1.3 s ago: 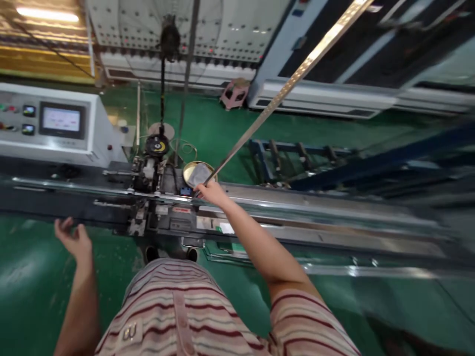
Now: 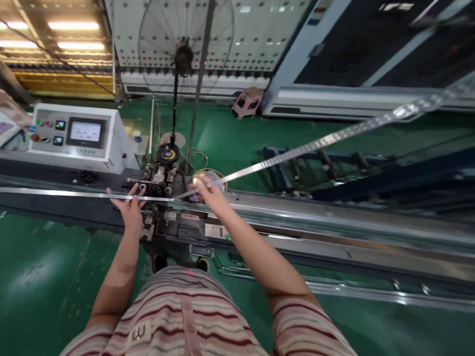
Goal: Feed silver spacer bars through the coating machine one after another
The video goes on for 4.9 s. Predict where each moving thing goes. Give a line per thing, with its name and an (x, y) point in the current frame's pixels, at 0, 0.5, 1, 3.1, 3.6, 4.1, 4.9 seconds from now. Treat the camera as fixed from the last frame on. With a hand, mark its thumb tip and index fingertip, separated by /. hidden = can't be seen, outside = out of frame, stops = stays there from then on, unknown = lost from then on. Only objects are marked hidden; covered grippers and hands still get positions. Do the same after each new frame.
silver rectangular spacer frame: (174, 199) (370, 233) (318, 224) (237, 212) (165, 211) (108, 208) (221, 355)
left hand: (139, 194)/(110, 190) (256, 196)/(232, 177) (240, 197)/(233, 179) (138, 244)/(124, 240) (94, 269)/(86, 266) (62, 269)/(60, 264) outside

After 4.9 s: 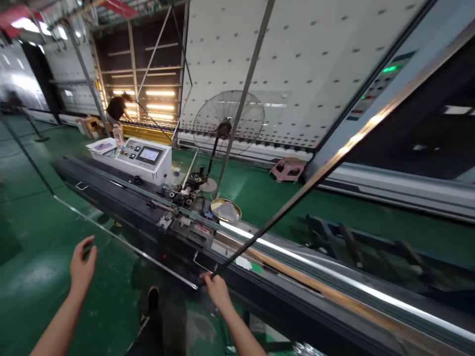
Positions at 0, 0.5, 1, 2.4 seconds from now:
silver rectangular spacer frame: (199, 286) (235, 310) (168, 247) (94, 305)
left hand: (97, 247)/(94, 238) outside/(35, 208) outside/(16, 227) (5, 275)/(1, 267)

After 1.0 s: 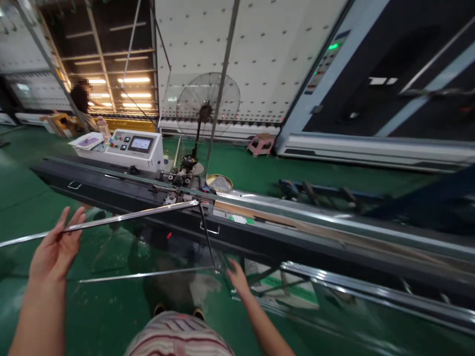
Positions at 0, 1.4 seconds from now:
silver rectangular spacer frame: (197, 204) (172, 232)
left hand: (63, 224)/(68, 207) (89, 234)/(86, 227)
right hand: (222, 266)/(224, 261) (243, 219)/(226, 223)

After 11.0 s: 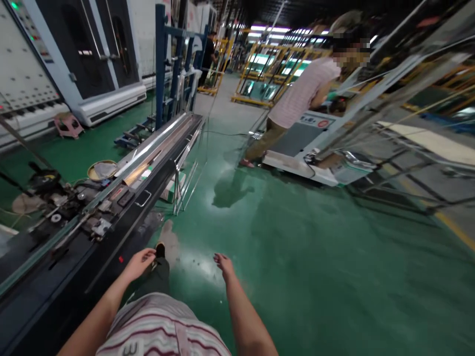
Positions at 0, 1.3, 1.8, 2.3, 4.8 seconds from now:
silver rectangular spacer frame: hidden (203, 115) (207, 118) (206, 119) (165, 117)

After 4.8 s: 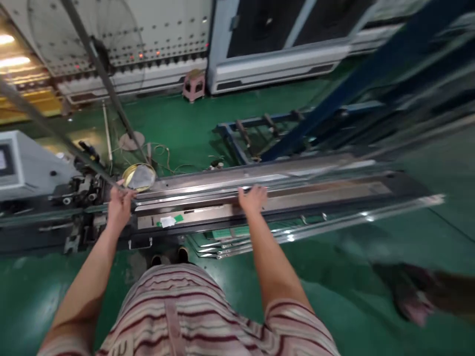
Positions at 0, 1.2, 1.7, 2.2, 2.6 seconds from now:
silver rectangular spacer frame: (215, 195) (72, 208) (107, 203) (79, 210) (23, 223)
left hand: (133, 193)/(126, 181) (24, 204)/(23, 198) unknown
right hand: (238, 189)/(254, 185) (145, 200)/(158, 202) (151, 190)/(167, 186) (97, 197)/(99, 200) (57, 208)/(59, 211)

